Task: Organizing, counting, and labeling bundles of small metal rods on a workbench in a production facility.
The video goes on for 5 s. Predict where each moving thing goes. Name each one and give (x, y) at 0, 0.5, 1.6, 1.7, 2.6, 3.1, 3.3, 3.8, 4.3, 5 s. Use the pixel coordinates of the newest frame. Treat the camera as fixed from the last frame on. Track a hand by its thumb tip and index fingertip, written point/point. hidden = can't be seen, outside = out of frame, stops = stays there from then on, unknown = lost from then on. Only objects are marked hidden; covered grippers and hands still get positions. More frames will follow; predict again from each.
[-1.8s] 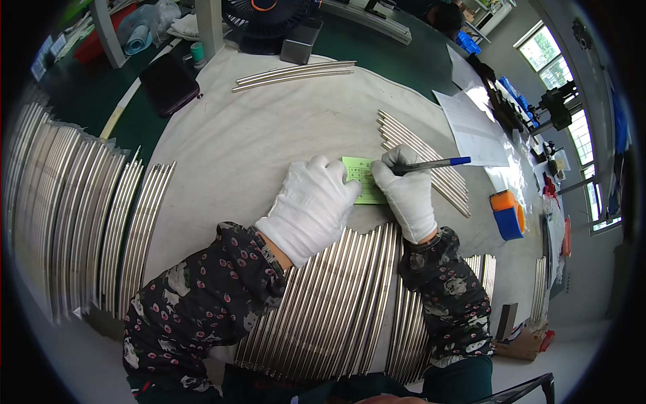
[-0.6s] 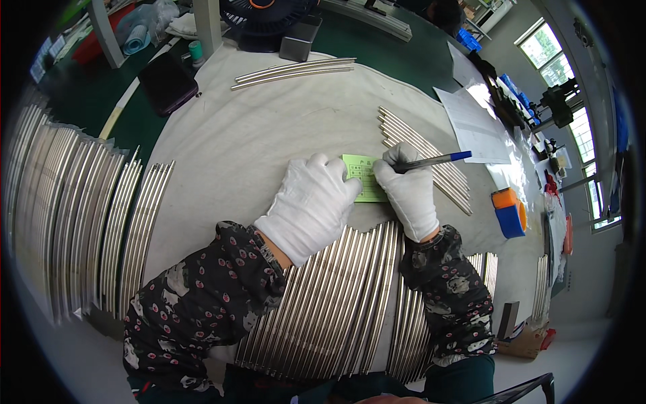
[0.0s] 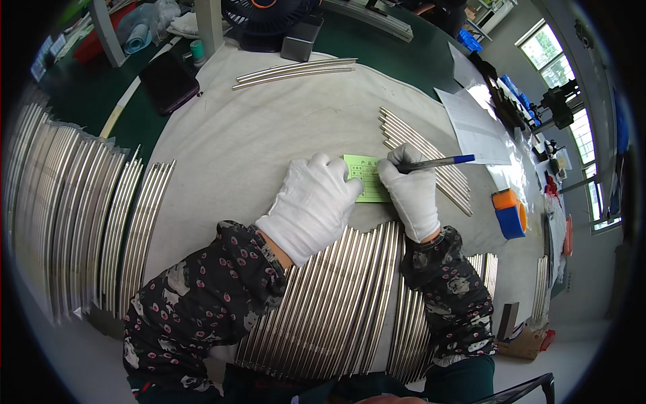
blue-capped ballpoint pen: (435, 163) (436, 162) (441, 162) (441, 162) (444, 178) (449, 174) (441, 158) (426, 179) (405, 201) (413, 197)
single green label slip: (367, 178) (367, 178) (367, 178) (367, 178) (367, 178) (365, 171) (365, 168) (366, 152) (360, 161) (362, 165)
left hand: (347, 203)/(349, 187) (347, 202)/(349, 187) (347, 202)/(349, 187) (346, 203)/(348, 187) (361, 210)/(353, 150) (361, 200)/(345, 151) (362, 198)/(347, 151) (366, 172)/(350, 143) (367, 159)/(363, 173) (367, 160)/(363, 168)

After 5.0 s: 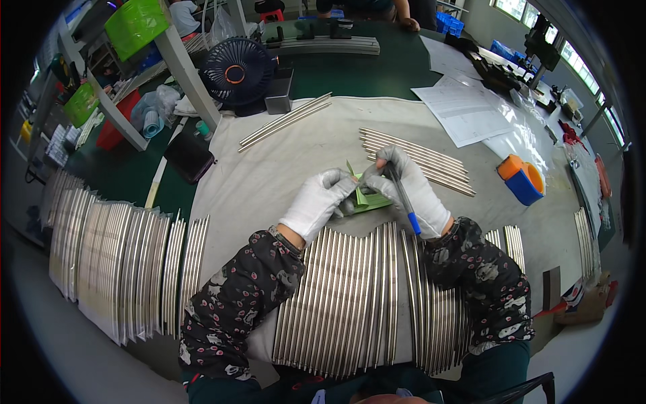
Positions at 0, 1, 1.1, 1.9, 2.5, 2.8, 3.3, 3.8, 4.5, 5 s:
blue-capped ballpoint pen: (404, 197) (371, 213) (368, 216) (350, 214) (359, 208) (362, 209) (410, 246) (411, 249) (409, 263) (407, 264)
pad of green labels: (369, 200) (354, 196) (352, 196) (343, 190) (347, 183) (339, 177) (159, 131) (147, 170) stops
single green label slip: (356, 183) (332, 180) (328, 184) (369, 68) (378, 74) (378, 74) (378, 74) hidden hidden hidden
left hand: (355, 178)/(357, 186) (330, 174)/(330, 183) (323, 178)/(323, 187) (352, 76)/(348, 71) (321, 124)/(320, 101) (333, 182)/(328, 178) (161, 144)/(161, 139) (168, 158)/(163, 152) (176, 151)/(180, 136) (181, 148)/(183, 136)
right hand: (366, 179)/(373, 169) (355, 220)/(360, 176) (355, 218)/(360, 180) (343, 210)/(356, 185) (353, 203)/(357, 177) (354, 194)/(356, 165) (403, 223)/(412, 200) (413, 227)/(413, 206) (409, 231)/(409, 222) (409, 233)/(410, 222)

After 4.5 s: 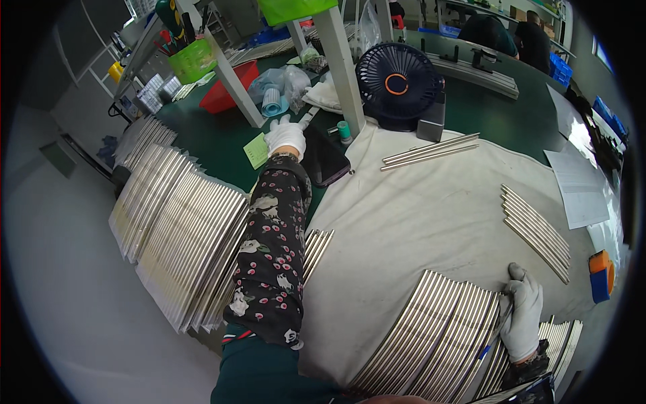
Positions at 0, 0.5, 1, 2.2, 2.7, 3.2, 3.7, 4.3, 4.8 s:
blue-capped ballpoint pen: (496, 332) (494, 333) (494, 332) (495, 329) (495, 328) (495, 331) (514, 248) (509, 277) (509, 274)
large batch of metal rods: (436, 340) (436, 340) (436, 340) (436, 340) (436, 340) (436, 340) (436, 340) (436, 335) (463, 354)
left hand: (297, 139)/(303, 124) (302, 137)/(307, 125) (294, 136)/(303, 124) (290, 121)/(286, 113) (300, 162)/(314, 144) (304, 167)/(315, 146) (408, 284)/(435, 242) (404, 401)/(457, 374) (499, 270)/(512, 254)
right hand: (505, 300)/(509, 292) (505, 302)/(510, 293) (505, 302)/(509, 293) (507, 299)/(510, 291) (508, 298)/(510, 288) (508, 301)/(510, 291) (531, 255)/(538, 236) outside/(487, 399) outside/(476, 397)

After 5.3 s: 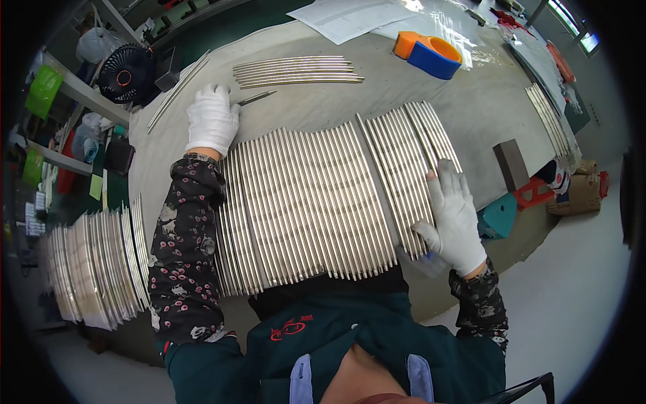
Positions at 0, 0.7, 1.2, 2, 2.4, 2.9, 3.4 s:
large batch of metal rods: (298, 207) (290, 204) (291, 206) (300, 207) (299, 225) (298, 242) (298, 238)
smaller bundle of metal rods: (414, 174) (411, 176) (398, 179) stops
left hand: (236, 112)/(227, 102) (341, 269)/(359, 212) (273, 265)/(282, 210) (254, 162)/(247, 136) (259, 183)/(251, 154) (244, 218)/(229, 182) (272, 275)/(295, 255)
right hand: (413, 221)/(435, 173) (390, 258)/(398, 199) (354, 283)/(346, 230) (275, 179)/(283, 128) (283, 199)/(289, 147) (347, 237)/(350, 199) (339, 284)/(321, 271)

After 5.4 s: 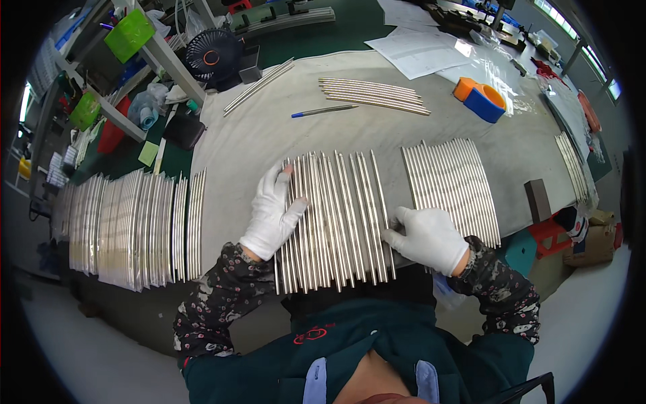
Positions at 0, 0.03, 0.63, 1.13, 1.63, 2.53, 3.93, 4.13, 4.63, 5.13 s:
smaller bundle of metal rods: (452, 192) (452, 192) (447, 201) (452, 202) (454, 204) (452, 235) (419, 211) (430, 207) (439, 204) (447, 205)
left hand: (307, 200)/(289, 167) (302, 208)/(285, 172) (305, 263)/(299, 207) (411, 239)/(445, 212) (407, 251)/(463, 234) (454, 258)/(465, 250) unknown
right hand: (384, 236)/(401, 231) (388, 237)/(405, 230) (467, 232)/(476, 210) (486, 231)/(495, 218) (467, 251)/(478, 227) (490, 261)/(443, 281) (453, 218)/(461, 206) (469, 208)/(476, 183) (478, 193)/(479, 181) (480, 190)/(478, 185)

